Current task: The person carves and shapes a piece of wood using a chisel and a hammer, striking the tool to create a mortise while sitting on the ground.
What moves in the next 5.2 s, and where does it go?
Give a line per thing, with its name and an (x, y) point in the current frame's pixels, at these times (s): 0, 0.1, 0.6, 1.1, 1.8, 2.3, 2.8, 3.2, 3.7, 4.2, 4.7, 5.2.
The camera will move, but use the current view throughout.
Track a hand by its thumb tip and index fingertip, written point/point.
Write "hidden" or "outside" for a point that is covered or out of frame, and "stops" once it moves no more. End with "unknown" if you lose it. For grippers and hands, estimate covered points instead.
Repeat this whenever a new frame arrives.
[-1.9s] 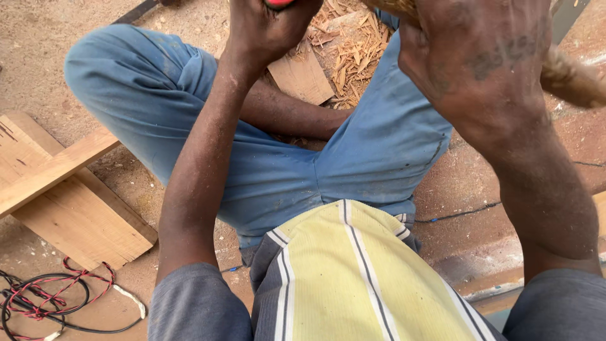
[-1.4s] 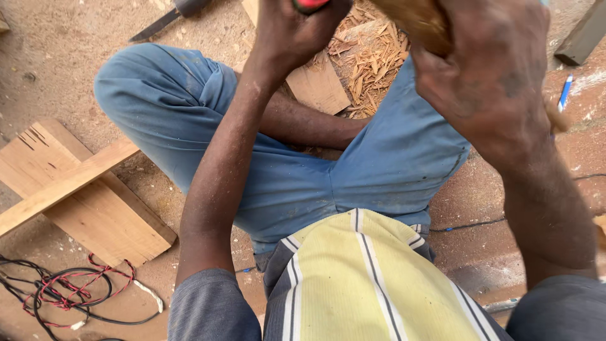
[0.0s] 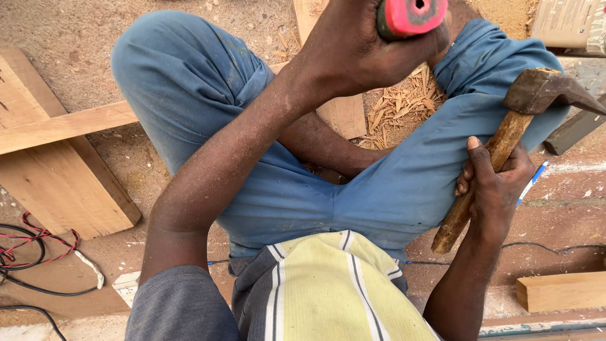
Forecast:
wide chisel with red and green handle: hidden (412, 23) (379, 63) (375, 75) (314, 10) (311, 52) hidden hidden hidden hidden hidden (306, 44)
hammer with wooden handle: (502, 144) (500, 144) (473, 85) (451, 82) (506, 169) (456, 204) hidden hidden hidden hidden hidden hidden
right hand: (471, 140)/(484, 147) (470, 139)/(484, 145) (480, 89)/(494, 82) (454, 92)/(471, 87) (510, 147)/(499, 159) (497, 149)/(496, 148) (470, 153)/(506, 91) (287, 150)/(323, 38) (188, 121)/outside (267, 76)/outside (295, 71)/(285, 3) outside

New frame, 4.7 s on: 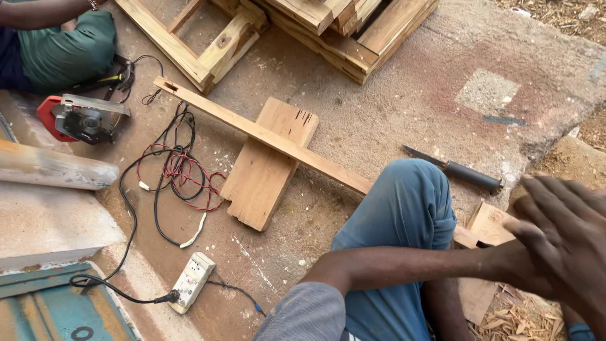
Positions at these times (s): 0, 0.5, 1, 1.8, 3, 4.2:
wide chisel with red and green handle: hidden (584, 216) outside hidden hidden (462, 126)
left hand: (575, 296)/(584, 273) (564, 242)/(545, 235) (595, 267)/(572, 259) (571, 257)/(559, 246) (581, 276)/(579, 259) (460, 144)/(486, 135)
right hand: (505, 221)/(519, 191) outside outside (521, 180)/(533, 175) (512, 210)/(563, 165) outside/(588, 276)

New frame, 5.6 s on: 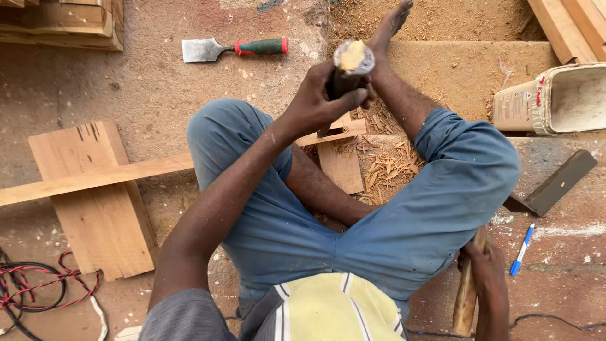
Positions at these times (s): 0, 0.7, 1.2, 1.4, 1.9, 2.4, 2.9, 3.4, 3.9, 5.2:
hammer with wooden handle: (471, 275) (557, 237) (529, 235) (527, 218) (426, 166) (502, 185) (408, 149) (420, 164) (497, 172) (403, 150)
narrow chisel with black handle: (345, 78) (365, 126) (358, 125) (349, 124) (347, 113) (358, 120) (341, 128) (300, 121) (283, 101) (342, 133)
left hand: (363, 96)/(364, 83) (389, 135)/(379, 124) (381, 133)/(372, 127) (373, 134)/(372, 123) (373, 122)/(363, 120) (363, 135)/(360, 127) (353, 139)/(355, 121) (328, 119)/(316, 120) (334, 83)/(312, 97) (362, 137)/(362, 122)
right hand: (467, 248)/(465, 251) (489, 231)/(498, 227) (473, 220)/(484, 217) (447, 205)/(463, 210) (404, 184)/(421, 184) (440, 204)/(452, 210) (406, 175)/(420, 159) (411, 184)/(424, 177) (462, 193)/(467, 201) (408, 165)/(417, 151)

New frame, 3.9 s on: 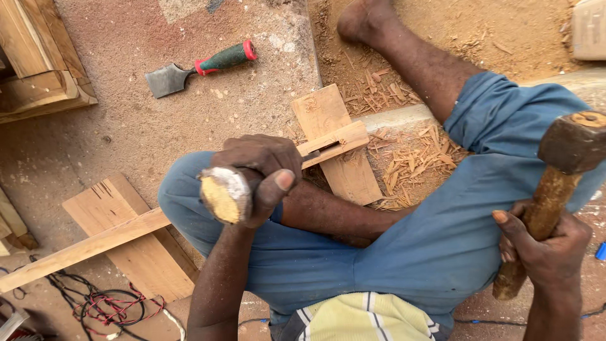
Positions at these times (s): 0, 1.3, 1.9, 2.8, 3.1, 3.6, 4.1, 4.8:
hammer with wooden handle: (549, 199) (410, 210) (568, 236) (580, 194) stops
narrow chisel with black handle: (241, 188) (330, 191) (248, 194) (421, 193) outside (550, 221) (520, 245) (520, 245)
long wooden beam with mortise: (133, 228) (133, 228) (133, 228) (133, 228) (133, 228) (121, 192) (107, 218) (113, 209)
left hand: (292, 175)/(272, 187) (355, 188)/(352, 170) (273, 152)/(259, 167) (541, 338)/(475, 157) (100, 172)/(21, 161) (184, 138)/(178, 148) (186, 165)/(164, 135) (188, 143)/(184, 126)
right hand: (499, 214)/(507, 220) (418, 221)/(427, 209) (538, 225)/(537, 238) (397, 235)/(419, 172) (604, 191)/outside (577, 190)/outside (339, 117)/(348, 92) (330, 144)/(331, 126)

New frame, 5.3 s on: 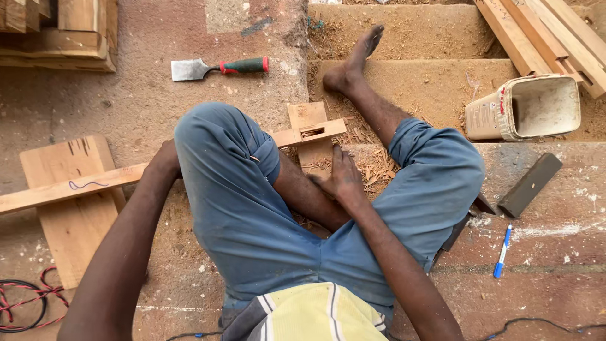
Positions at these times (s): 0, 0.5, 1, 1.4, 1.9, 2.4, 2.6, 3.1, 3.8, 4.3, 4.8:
wide chisel with red and green handle: (220, 67) (220, 67) (220, 67) (220, 67) (220, 67) (220, 67) (220, 67) (220, 67) (220, 67) (220, 67) (235, 61)
long wooden beam with mortise: (128, 174) (149, 186) (140, 175) (131, 178) (139, 180) (154, 166) stops
left hand: (210, 150)/(205, 141) (205, 177)/(200, 170) (200, 167)/(194, 160) (204, 178)/(200, 163) (206, 176)/(201, 166) (237, 92)/(230, 64) (301, 95)/(300, 78) (309, 150)/(320, 145) (305, 101)/(310, 95) (310, 127)/(313, 114) (250, 74)/(247, 59)
right hand: (311, 174)/(340, 141) (314, 179)/(338, 156) (332, 154)/(346, 127) (330, 159)/(338, 135) (315, 157)/(313, 145) (318, 164)/(311, 152) (316, 169)/(308, 150) (461, 156)/(464, 148) (434, 214)/(449, 212) (464, 219)/(472, 217) (467, 181)/(488, 180)

